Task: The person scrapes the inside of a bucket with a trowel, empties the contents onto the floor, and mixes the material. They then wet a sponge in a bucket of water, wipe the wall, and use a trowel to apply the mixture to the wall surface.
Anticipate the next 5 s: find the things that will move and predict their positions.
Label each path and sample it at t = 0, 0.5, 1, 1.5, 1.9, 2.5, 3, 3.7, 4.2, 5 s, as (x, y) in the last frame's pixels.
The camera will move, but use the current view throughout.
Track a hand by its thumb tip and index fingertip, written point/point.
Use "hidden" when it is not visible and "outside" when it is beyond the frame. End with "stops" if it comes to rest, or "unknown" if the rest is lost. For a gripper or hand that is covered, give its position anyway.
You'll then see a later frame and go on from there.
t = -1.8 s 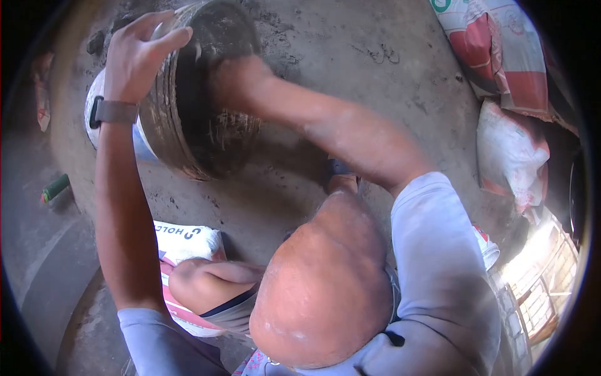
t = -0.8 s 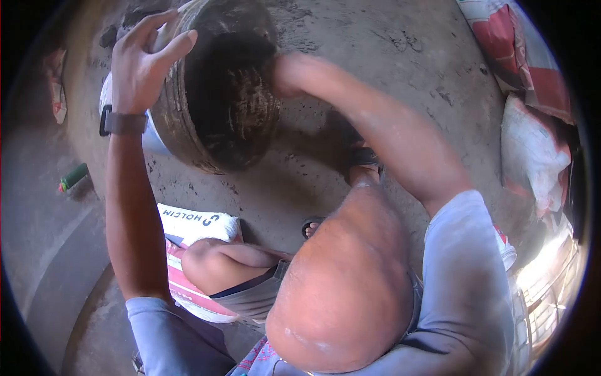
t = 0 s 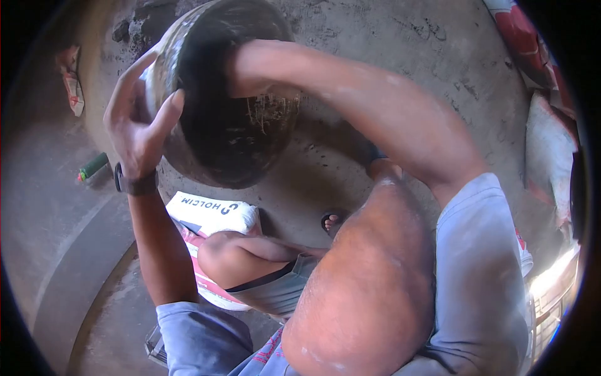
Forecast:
cement-stained plastic bucket with blue label: (218, 96) (205, 104) (206, 111) (148, 127) (142, 130) (149, 143) (143, 154) (144, 142) (152, 138) (152, 151)
steel trowel with wooden handle: hidden hidden (252, 129) outside outside (154, 93) (173, 92) (185, 97) hidden hidden
left hand: (179, 94)/(156, 61) (192, 132)/(163, 101) (145, 140)/(105, 117) (86, 187)/(80, 169) (82, 183)/(82, 167) (91, 125)/(89, 99) (91, 132)/(86, 108) (92, 127)/(83, 107) (98, 134)/(94, 105) (114, 165)/(97, 131)
right hand: (239, 93)/(244, 90) (223, 124)/(224, 116) (278, 150)/(270, 142) outside (271, 33)/(271, 17) (192, 103)/(190, 95) (202, 116)/(203, 109) (208, 118)/(208, 112) (197, 171)/(207, 164) (238, 184)/(237, 178)

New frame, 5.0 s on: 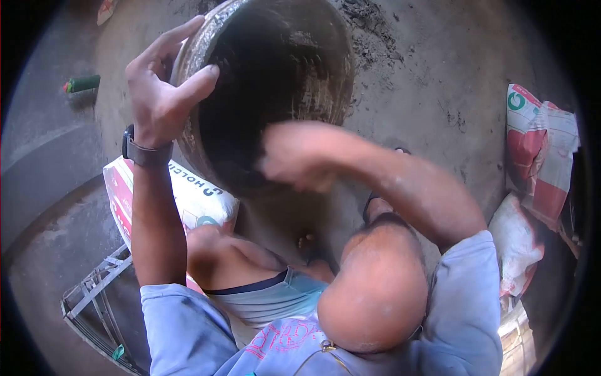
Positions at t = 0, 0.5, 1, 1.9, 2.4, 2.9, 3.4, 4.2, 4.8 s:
cement-stained plastic bucket with blue label: (263, 92) (254, 100) (256, 89) (244, 87) (247, 79) (247, 86) (243, 88) (225, 89) (201, 100)
steel trowel with wooden handle: hidden (264, 135) (277, 126) (306, 107) (308, 104) hidden hidden (341, 116) (351, 109)
left hand: (210, 71)/(202, 22) (198, 98)/(177, 46) (264, 15)/outside (230, 148)/(175, 104) (235, 148)/(183, 101) (246, 146)/(200, 96) (242, 142)/(199, 89) (194, 126)/(153, 85) (188, 123)/(147, 82)
right hand: (296, 172)/(290, 167) (278, 170)/(280, 166) (256, 146)/(251, 141) (324, 154)/(320, 143) (319, 147)/(323, 139) (317, 130)/(315, 120) (338, 142)/(339, 136) (374, 175)/(381, 170) (395, 163)/(403, 156)

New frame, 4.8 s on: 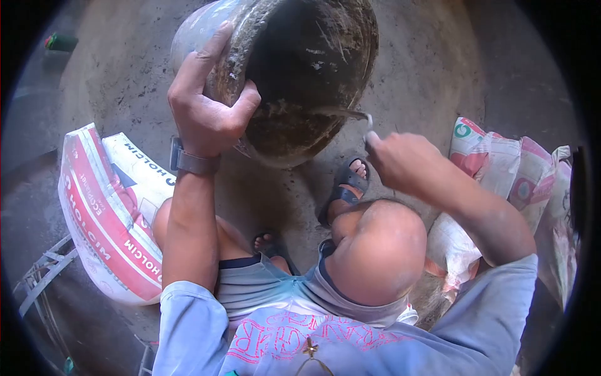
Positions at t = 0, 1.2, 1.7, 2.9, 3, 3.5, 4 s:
cement-stained plastic bucket with blue label: (277, 68) (272, 73) (284, 70) (282, 48) (284, 51) (289, 41) (173, 29)
steel trowel with wooden handle: (355, 115) (333, 117) (321, 131) (326, 24) (317, 35) (338, 96) (402, 88)
left hand: (247, 84)/(233, 29) (306, 91)/(290, 34) (292, 82)/(283, 24) (260, 63)/(232, 13) (264, 65)/(235, 16) (249, 49)/(199, 13) outside
right hand: (383, 158)/(388, 154) (339, 133)/(348, 128) (329, 151)/(334, 142) (338, 44)/(348, 37) (328, 54)/(333, 46) (361, 128)/(363, 123) (398, 138)/(397, 119)

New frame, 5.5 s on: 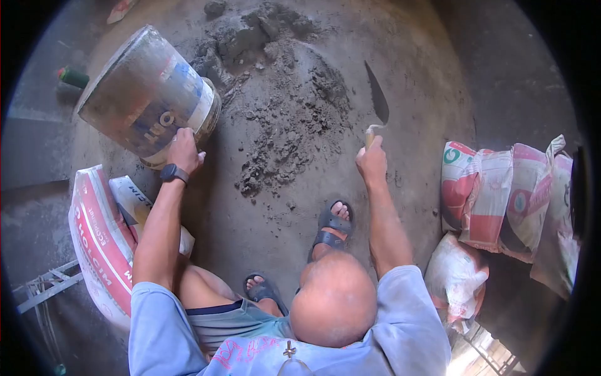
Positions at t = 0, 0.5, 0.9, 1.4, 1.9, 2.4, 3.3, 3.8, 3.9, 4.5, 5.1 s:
cement-stained plastic bucket with blue label: (148, 97) (145, 92) (143, 91) (130, 89) (133, 87) (127, 91) (127, 90) (121, 95) (120, 95) (120, 97) (117, 101)
steel trowel with wooden handle: (379, 113) (419, 209) (394, 220) (407, 240) (382, 230) (379, 307) (353, 215) (353, 193) (338, 180) (386, 203) (377, 177)
left hand: (202, 154)/(192, 137) (178, 145)/(167, 135) (183, 122)/(169, 113) (164, 114)/(149, 112) (163, 114)/(148, 110) (153, 116)/(140, 113) (137, 108)/(126, 109) (130, 111)/(119, 113) (130, 111)/(119, 114) (124, 112)/(118, 116) (117, 116)/(110, 120)
right hand: (365, 152)/(373, 146) (418, 213)/(405, 221) (395, 222)/(382, 230) (387, 250)/(389, 251) (353, 221)/(361, 224) (377, 282)/(377, 284) (318, 210)/(320, 212) (321, 197)/(335, 198) (316, 199)/(319, 196) (364, 213)/(365, 215) (355, 189)/(358, 190)

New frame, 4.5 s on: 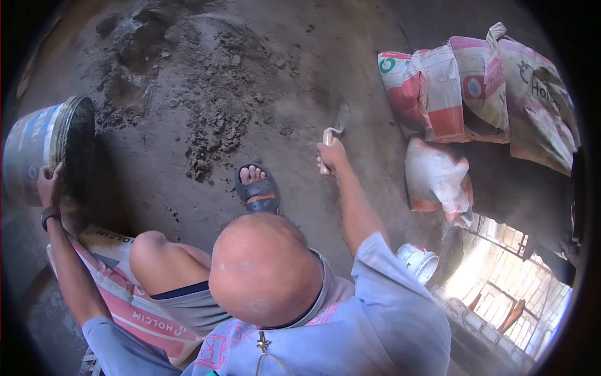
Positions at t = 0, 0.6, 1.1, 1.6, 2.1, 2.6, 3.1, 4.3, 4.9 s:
cement-stained plastic bucket with blue label: (49, 152) (48, 158) (49, 168) (47, 171) (49, 170) (51, 169) (50, 171) (46, 179) (45, 188)
steel trowel with wooden handle: (338, 128) (318, 106) (263, 88) (270, 73) (282, 59) (278, 42) (279, 88) (245, 58) (267, 51)
left hand: (58, 165)/(54, 171) (53, 172)/(50, 180) (53, 176)/(50, 187) (54, 178)/(52, 187) (50, 182)/(49, 189) (47, 188)/(48, 195) (49, 185)/(48, 190) stops
right hand: (320, 145)/(322, 147) (301, 126)/(304, 126) (243, 107)/(250, 107) (259, 90)/(264, 88) (277, 82)/(284, 82) (269, 61)/(278, 57) (252, 101)/(262, 99) (224, 89)/(234, 90) (272, 94)/(280, 94)

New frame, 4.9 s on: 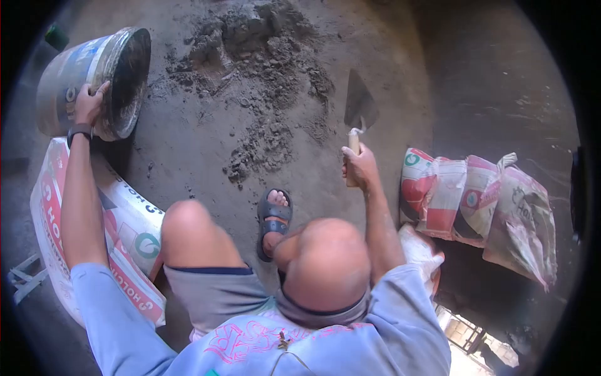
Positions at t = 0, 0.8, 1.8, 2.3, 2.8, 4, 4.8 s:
cement-stained plastic bucket with blue label: (94, 85) (115, 118) (117, 111) (118, 112) (116, 114) (105, 102) (110, 108)
steel trowel with wooden handle: (358, 118) (275, 227) (319, 140) (285, 118) (248, 205) (250, 89) (218, 185)
right hand: (344, 149)/(349, 152) (290, 208)/(293, 198) (334, 127)/(336, 124) (302, 122)/(307, 129) (257, 191)/(264, 184) (265, 87)/(277, 90) (224, 177)/(234, 174)

